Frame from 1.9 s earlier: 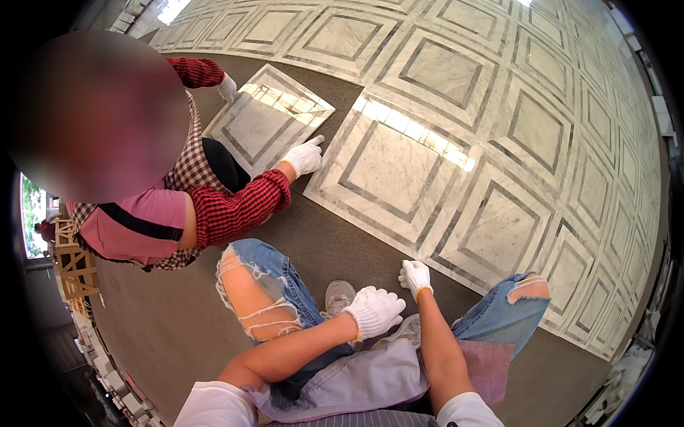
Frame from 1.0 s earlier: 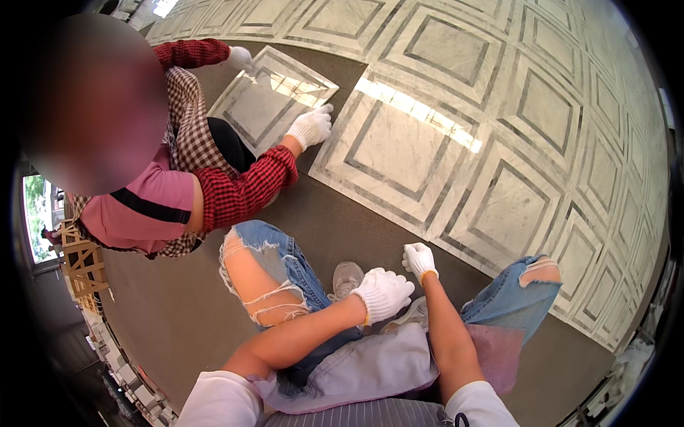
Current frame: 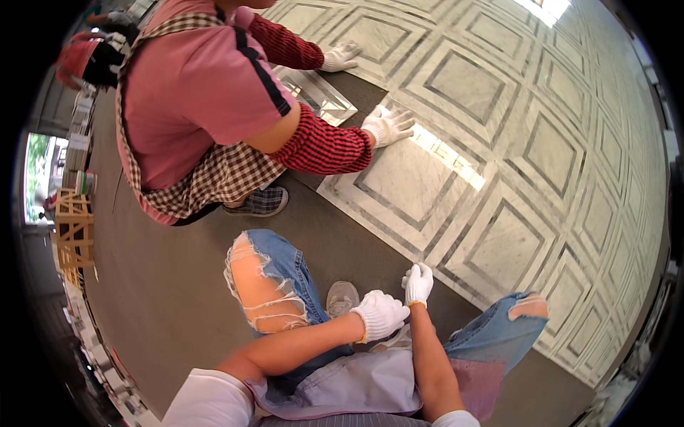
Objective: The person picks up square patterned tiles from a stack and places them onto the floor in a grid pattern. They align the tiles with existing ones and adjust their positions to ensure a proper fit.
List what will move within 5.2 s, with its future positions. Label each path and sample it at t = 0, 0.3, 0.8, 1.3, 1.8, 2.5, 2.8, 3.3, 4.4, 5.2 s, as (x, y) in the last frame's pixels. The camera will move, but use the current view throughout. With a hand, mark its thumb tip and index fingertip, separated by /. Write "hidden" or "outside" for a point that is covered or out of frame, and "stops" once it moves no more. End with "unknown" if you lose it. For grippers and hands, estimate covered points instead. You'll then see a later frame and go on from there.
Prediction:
left hand: (399, 323)/(395, 316) (402, 323)/(396, 314) (404, 323)/(398, 314) (405, 322)/(400, 313) (405, 319)/(399, 311) (380, 232)/(374, 237) (378, 229)/(376, 234) (374, 232)/(373, 236) stops
right hand: (417, 265)/(417, 262) (448, 243)/(455, 242) (444, 263)/(463, 248) (444, 263)/(463, 248) (445, 263)/(463, 247) (418, 264)/(411, 273) (423, 261)/(415, 269) stops

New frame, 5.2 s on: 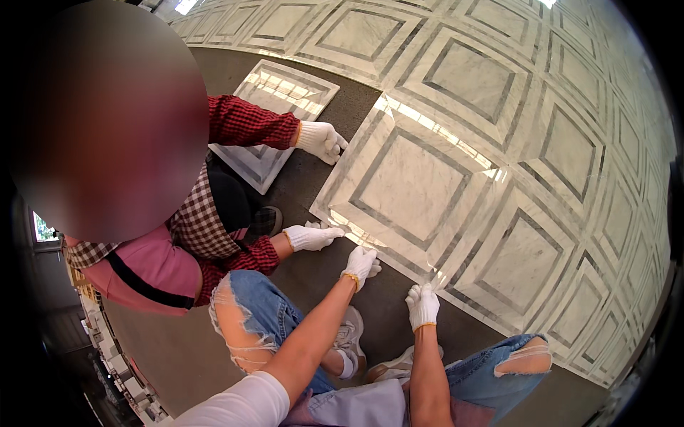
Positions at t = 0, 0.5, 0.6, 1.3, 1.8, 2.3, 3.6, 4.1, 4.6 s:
left hand: (374, 251)/(372, 254) (390, 264)/(382, 267) (411, 278)/(401, 275) (424, 337)/(423, 323) (418, 335)/(417, 322) stops
right hand: (430, 283)/(420, 286) (430, 277)/(428, 282) (455, 272)/(465, 269) (470, 288)/(483, 268) stops

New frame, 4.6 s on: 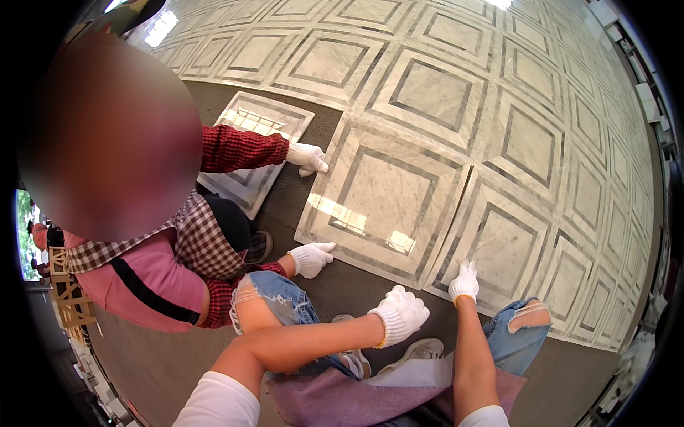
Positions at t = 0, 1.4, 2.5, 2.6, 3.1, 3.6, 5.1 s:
right hand: (460, 279)/(466, 261) (457, 281)/(465, 260) (457, 281)/(465, 261) (457, 282)/(465, 261) (458, 281)/(465, 261) (456, 279)/(467, 259) (443, 287)/(464, 260)

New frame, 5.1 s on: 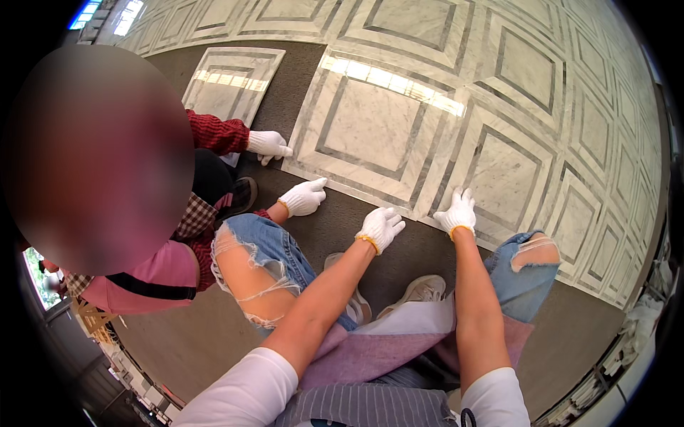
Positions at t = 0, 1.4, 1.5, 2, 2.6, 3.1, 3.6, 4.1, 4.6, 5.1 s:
square patterned marble tile: (371, 129) (370, 127) (373, 127) (364, 128) (368, 128) (368, 128) (364, 130) (368, 135) (363, 145) (370, 143)
left hand: (390, 209)/(391, 208) (379, 199)/(379, 201) (357, 177)/(352, 174) (303, 152)/(283, 147) (298, 155)/(286, 150) (297, 152)/(288, 143) (294, 141)/(289, 133) (312, 102)/(299, 96) (321, 89)/(304, 81) (314, 165)/(288, 161)
right hand: (440, 217)/(461, 187) (448, 203)/(465, 181) (458, 193)/(478, 175) (465, 183)/(491, 166) (466, 183)/(492, 163) (467, 184)/(492, 162) (467, 185)/(492, 162) (493, 124)/(508, 112) (498, 113)/(507, 101) (438, 85)/(439, 73)

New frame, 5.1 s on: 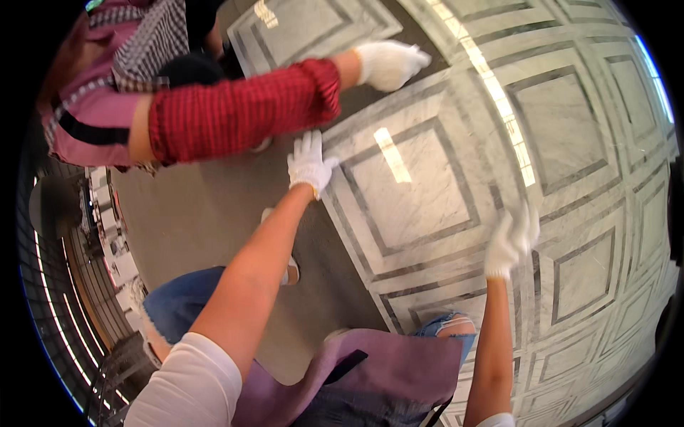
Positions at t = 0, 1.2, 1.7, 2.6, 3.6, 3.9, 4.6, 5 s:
square patterned marble tile: (403, 188) (418, 194) (408, 186) (396, 179) (416, 184) stops
left hand: (336, 162)/(320, 136) (348, 154)/(327, 133) (342, 156)/(323, 134) (348, 228)/(342, 235) (340, 258)/(339, 242) (193, 283)/(195, 260) (155, 304)/(152, 292) (161, 301)/(162, 286)
right hand: (506, 216)/(520, 207) (377, 111)/(385, 106) (466, 152)/(480, 133) (533, 289)/(545, 286) (535, 288)/(548, 285) (538, 286)/(551, 283) (450, 308)/(467, 306) (448, 310)/(464, 310)

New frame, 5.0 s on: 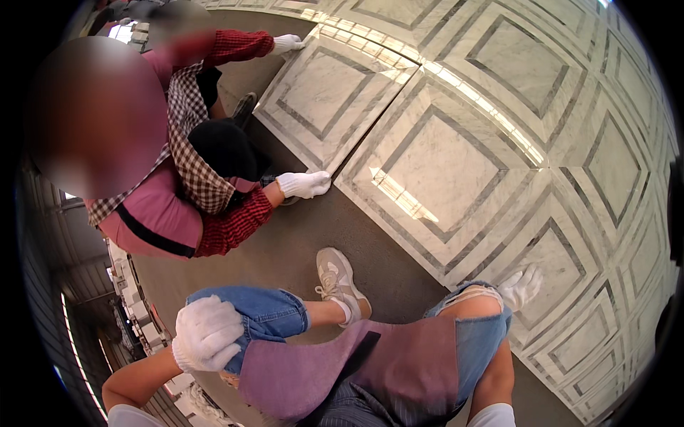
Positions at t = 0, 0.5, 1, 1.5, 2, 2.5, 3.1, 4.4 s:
left hand: (239, 351)/(239, 331) (236, 358)/(244, 347) outside/(193, 424) (116, 358)/(124, 354) (84, 318)/(93, 315) (79, 296)/(86, 293) (93, 343)/(102, 335) (113, 384)/(123, 374)
right hand: (523, 273)/(537, 263) (521, 269)/(527, 260) outside unknown

